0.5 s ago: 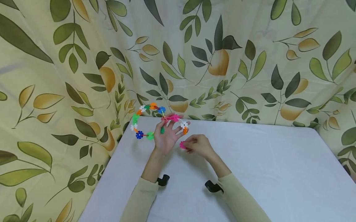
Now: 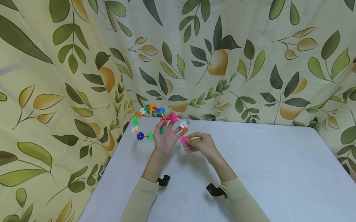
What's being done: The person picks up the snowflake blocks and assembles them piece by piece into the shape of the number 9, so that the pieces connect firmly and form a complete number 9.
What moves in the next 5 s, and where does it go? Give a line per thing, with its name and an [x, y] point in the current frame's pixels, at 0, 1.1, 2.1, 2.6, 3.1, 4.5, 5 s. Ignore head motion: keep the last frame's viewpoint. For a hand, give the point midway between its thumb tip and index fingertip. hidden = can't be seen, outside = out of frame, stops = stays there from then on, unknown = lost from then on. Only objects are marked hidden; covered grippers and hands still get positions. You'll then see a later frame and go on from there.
pink snowflake block: [184, 141] [187, 136] [188, 134] [188, 133] [186, 132] [189, 131] [190, 131]
right hand: [192, 139] [195, 135] [202, 139] [201, 138] [198, 139] stops

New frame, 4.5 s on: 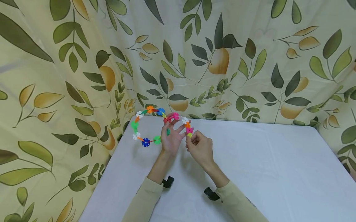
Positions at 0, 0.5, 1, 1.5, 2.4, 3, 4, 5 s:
multicolored snowflake block assembly: [159, 124] [160, 125] [160, 128] [160, 129] [160, 123] [167, 121] [194, 137] [202, 134]
pink snowflake block: [190, 130] [191, 130] [192, 129] [191, 129] [192, 131] hidden [192, 170] [196, 162]
yellow snowflake block: [190, 134] [191, 134] [193, 133] [193, 133] [192, 136] hidden [186, 168] [189, 159]
left hand: [177, 118] [179, 119] [179, 121] [179, 121] [180, 120] [181, 121] [206, 138] [202, 131]
right hand: [194, 139] [197, 139] [198, 137] [198, 137] [194, 140] [191, 145] [216, 121] [224, 121]

